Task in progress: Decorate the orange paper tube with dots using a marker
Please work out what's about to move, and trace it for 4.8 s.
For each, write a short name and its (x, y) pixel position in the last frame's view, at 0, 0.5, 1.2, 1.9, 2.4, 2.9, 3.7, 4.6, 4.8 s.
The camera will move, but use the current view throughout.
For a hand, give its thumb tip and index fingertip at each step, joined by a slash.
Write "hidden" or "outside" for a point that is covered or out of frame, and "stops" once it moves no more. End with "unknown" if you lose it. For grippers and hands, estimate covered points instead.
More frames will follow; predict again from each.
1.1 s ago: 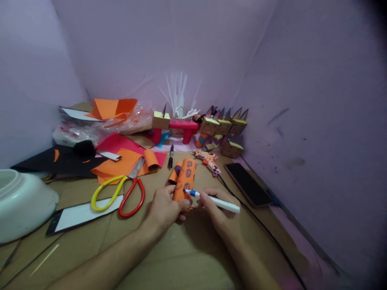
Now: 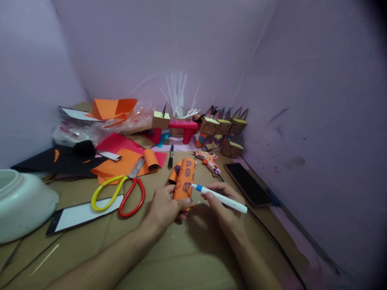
white marker with blue band: (220, 197) (217, 197) (216, 201) (218, 196) (213, 198) (213, 199) (215, 197) (217, 196) (224, 190)
right hand: (207, 192)/(206, 190) (204, 192)/(201, 192) (203, 195)/(200, 197) (205, 190)/(203, 194) (200, 192)/(198, 196) (201, 193)/(198, 198) (203, 190)/(201, 194) (205, 190)/(201, 193) (215, 184)/(210, 180)

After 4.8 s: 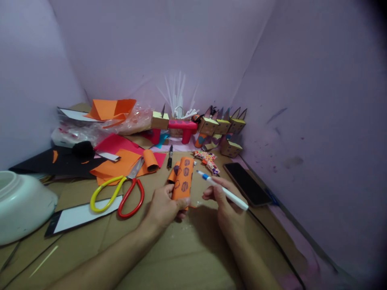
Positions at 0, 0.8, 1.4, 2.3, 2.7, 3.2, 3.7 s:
white marker with blue band: (223, 190) (210, 176) (213, 186) (206, 187) stops
left hand: (193, 199)/(187, 193) (187, 194)/(180, 185) stops
right hand: (214, 185)/(210, 181) (198, 175)/(202, 165) (205, 180)/(202, 183) (199, 184)/(196, 185) stops

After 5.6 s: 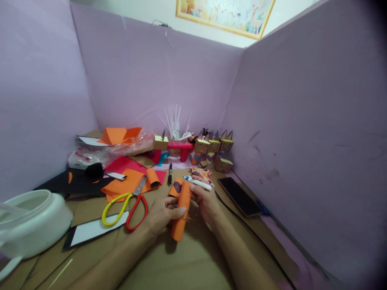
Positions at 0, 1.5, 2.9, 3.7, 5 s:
white marker with blue band: (199, 184) (209, 194) stops
left hand: (189, 208)/(187, 205) (183, 206)/(183, 197) (184, 206)/(184, 197) (185, 206)/(183, 200) (186, 209)/(185, 203)
right hand: (191, 185)/(194, 178) (201, 188)/(197, 195) (199, 188)/(195, 193) (196, 189)/(194, 194) (194, 189)/(192, 192)

